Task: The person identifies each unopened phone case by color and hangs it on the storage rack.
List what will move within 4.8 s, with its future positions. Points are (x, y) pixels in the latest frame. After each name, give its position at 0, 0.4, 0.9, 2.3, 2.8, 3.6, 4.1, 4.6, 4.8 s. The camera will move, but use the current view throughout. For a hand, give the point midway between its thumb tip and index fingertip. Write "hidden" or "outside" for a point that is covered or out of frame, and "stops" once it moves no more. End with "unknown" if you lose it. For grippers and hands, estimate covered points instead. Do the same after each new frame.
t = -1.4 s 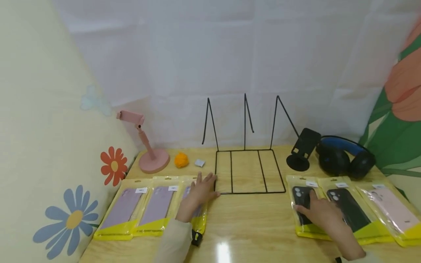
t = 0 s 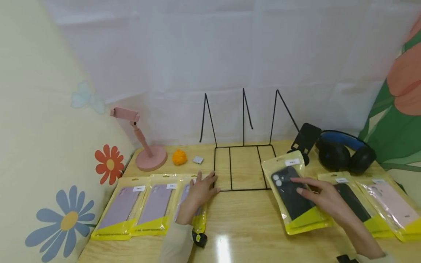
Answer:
black phone case in yellow packet: (293, 192) (269, 180) (259, 167) (244, 119) stops
black phone case in yellow packet: (353, 203) (353, 203) (353, 203) (353, 203) (353, 203) (341, 206) (334, 205) (285, 192) (269, 178)
right hand: (277, 183) (262, 175) (251, 161) (247, 139) (307, 184) (320, 194) (314, 192) (274, 182) (261, 171)

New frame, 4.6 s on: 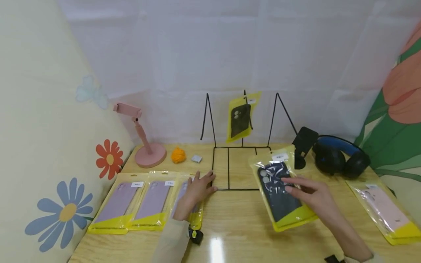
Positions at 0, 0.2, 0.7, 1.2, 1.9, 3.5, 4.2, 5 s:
black phone case in yellow packet: (280, 190) (265, 176) (254, 162) (250, 150) (244, 133) stops
pink phone case in yellow packet: (385, 208) (385, 208) (385, 208) (385, 208) (385, 208) hidden (322, 188) (301, 170)
right hand: (270, 181) (258, 169) (247, 157) (242, 147) (245, 152) unknown

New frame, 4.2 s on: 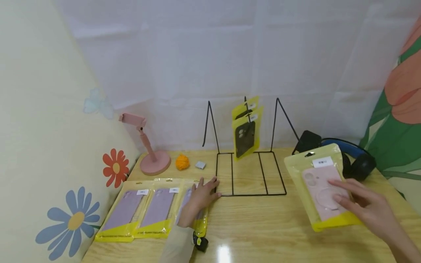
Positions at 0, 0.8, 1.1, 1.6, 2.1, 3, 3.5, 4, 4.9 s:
pink phone case in yellow packet: (325, 191) (304, 174) (295, 157) (281, 134) (277, 130) stops
purple phone case in yellow packet: (124, 210) (124, 210) (124, 210) (124, 210) (124, 210) (124, 210) (124, 210) (124, 210) (123, 189)
right hand: (315, 187) (296, 169) (287, 155) (273, 133) (274, 155) (260, 186) (262, 188) stops

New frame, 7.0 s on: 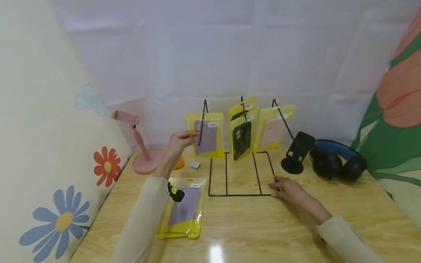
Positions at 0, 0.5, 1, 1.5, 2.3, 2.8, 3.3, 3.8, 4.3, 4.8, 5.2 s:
purple phone case in yellow packet: (205, 136) (207, 127) (205, 110) stops
purple phone case in yellow packet: (152, 212) (152, 212) (152, 212) (147, 212) (167, 184) (198, 180) (201, 178) (205, 160) (208, 142) (207, 137) (207, 137)
left hand: (185, 135) (184, 130) (157, 190) (135, 199) (143, 177) (175, 177) (179, 172) (185, 155) (187, 137) (181, 164) (178, 195)

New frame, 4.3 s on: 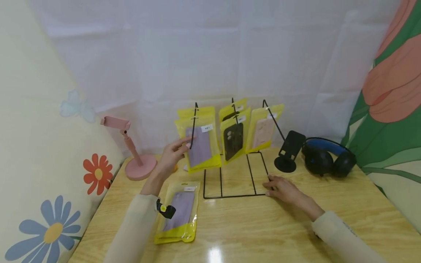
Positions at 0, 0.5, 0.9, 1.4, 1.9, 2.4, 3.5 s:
purple phone case in yellow packet: (180, 210) (180, 210) (180, 210) (176, 214) (174, 211) (178, 207) (189, 177)
left hand: (179, 140) (175, 167) (172, 199) (164, 205) (164, 199) (162, 195) (170, 174)

